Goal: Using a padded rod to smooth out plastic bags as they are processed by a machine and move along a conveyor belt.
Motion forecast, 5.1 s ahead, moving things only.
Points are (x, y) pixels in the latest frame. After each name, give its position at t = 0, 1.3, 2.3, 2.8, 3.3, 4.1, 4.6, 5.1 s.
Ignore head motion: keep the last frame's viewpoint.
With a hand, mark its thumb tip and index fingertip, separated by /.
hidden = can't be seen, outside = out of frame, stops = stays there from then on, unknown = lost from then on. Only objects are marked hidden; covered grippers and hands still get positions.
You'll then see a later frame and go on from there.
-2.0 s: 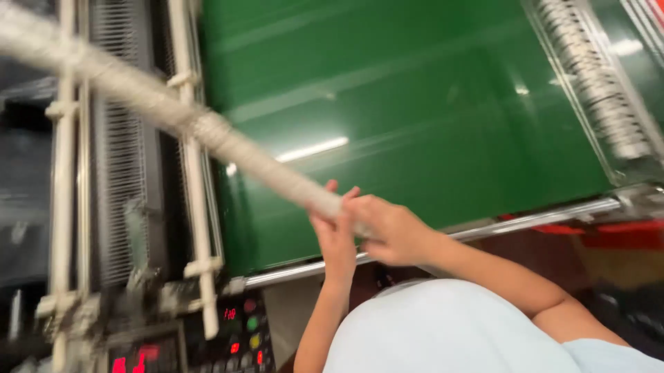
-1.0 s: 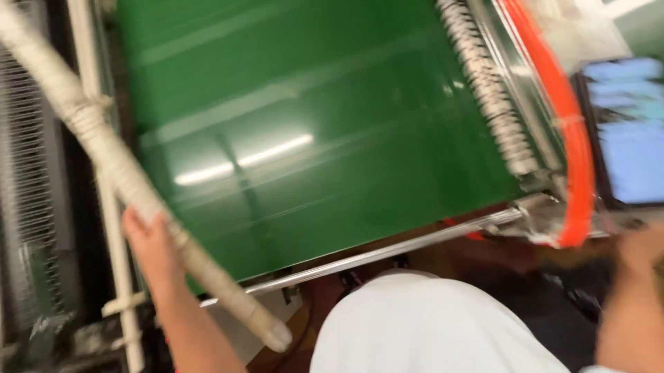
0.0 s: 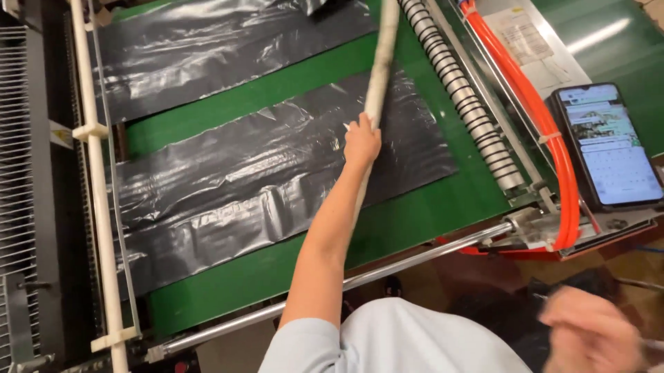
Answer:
long white padded rod: (373, 109) (48, 191) (379, 87) (169, 140) (124, 164) (334, 103) (89, 156) (193, 133)
left hand: (375, 131)/(360, 119) (71, 207)/(45, 199) (381, 103)/(372, 100) (177, 143)/(154, 134) (143, 167)/(124, 165) (338, 104)/(330, 105) (111, 164)/(78, 160) (208, 138)/(192, 136)

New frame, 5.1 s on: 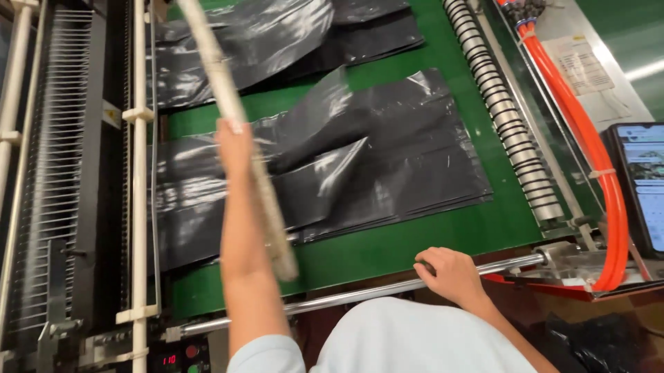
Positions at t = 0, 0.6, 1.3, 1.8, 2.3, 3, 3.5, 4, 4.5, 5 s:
long white padded rod: (234, 119) (387, 106) (116, 152) (301, 110) (382, 97) (127, 155) (329, 110) (394, 108) (195, 160) (187, 149)
left hand: (248, 125)/(233, 123) (393, 113)/(379, 104) (133, 159)/(110, 151) (312, 116)/(298, 111) (385, 107)/(378, 101) (140, 166)/(131, 165) (337, 121)/(326, 116) (398, 115)/(389, 110) (197, 134)/(192, 151) (207, 140)/(193, 137)
right hand: (417, 264)/(419, 264) (418, 265)/(420, 262) (414, 267)/(417, 267) (413, 269)/(418, 266) (418, 268)/(418, 263) (416, 271)/(417, 271) (539, 353)/(511, 332) outside outside outside

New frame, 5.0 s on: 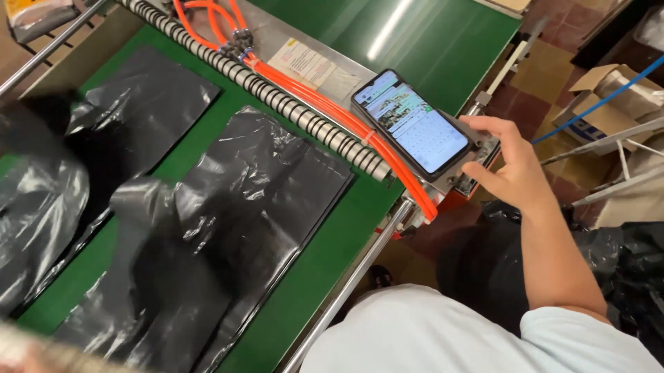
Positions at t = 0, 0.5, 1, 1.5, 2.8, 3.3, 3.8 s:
long white padded rod: (36, 350) (226, 171) (42, 280) hidden (107, 199) (5, 325) (224, 154)
left hand: (56, 323)/(35, 334) (235, 174)/(215, 174) (56, 295)/(46, 285) unknown
right hand: (464, 165)/(471, 124) (462, 165)/(456, 144) (421, 251)/(422, 232) (422, 251)/(417, 232) (432, 187)/(447, 122) unknown

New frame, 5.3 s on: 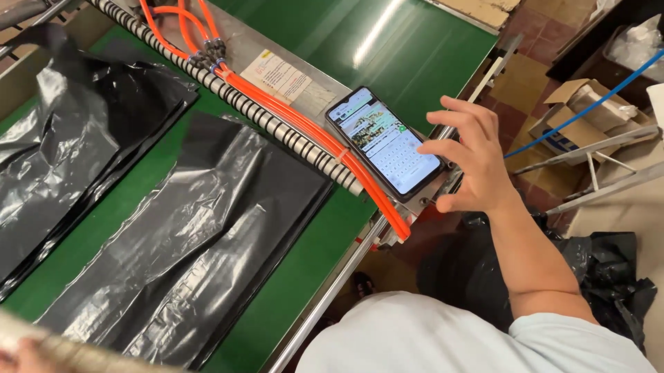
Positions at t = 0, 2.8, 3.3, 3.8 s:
right hand: (440, 220)/(420, 154) (421, 205)/(415, 136) (420, 214)/(406, 147) (419, 214)/(392, 156)

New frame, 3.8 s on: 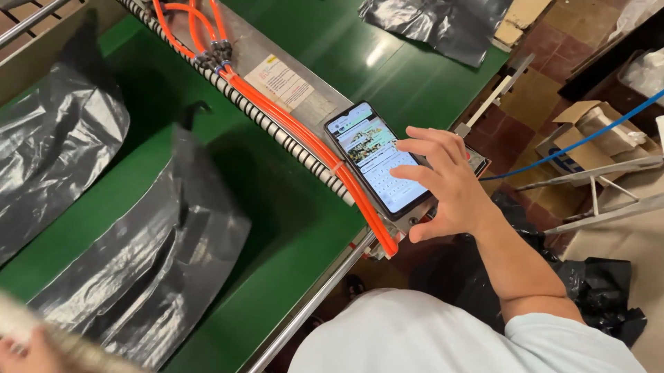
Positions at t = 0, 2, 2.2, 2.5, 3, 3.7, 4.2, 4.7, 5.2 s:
long white padded rod: (26, 329) hidden (29, 347) (136, 211) (177, 174) outside (184, 174) outside outside
right hand: (413, 241)/(392, 177) (411, 239)/(396, 172) (410, 247)/(389, 178) (427, 231)/(399, 164) (430, 210)/(412, 141) outside/(230, 346) (201, 239)/(207, 234) (186, 261)/(174, 235) outside

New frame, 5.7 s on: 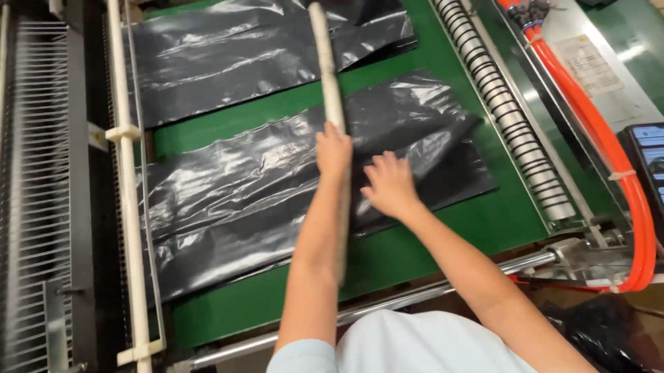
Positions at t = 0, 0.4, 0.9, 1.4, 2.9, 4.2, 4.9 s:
long white padded rod: (335, 122) (318, 115) (71, 207) (178, 160) hidden (92, 201) (283, 131)
left hand: (344, 139)/(330, 125) (323, 126)/(310, 110) (101, 223)/(60, 212) (195, 171)/(172, 161) unknown
right hand: (364, 189)/(366, 169) (376, 195)/(382, 168) (289, 255)/(276, 235) (265, 267)/(258, 248) outside (308, 269)/(300, 243) (328, 205)/(332, 179)

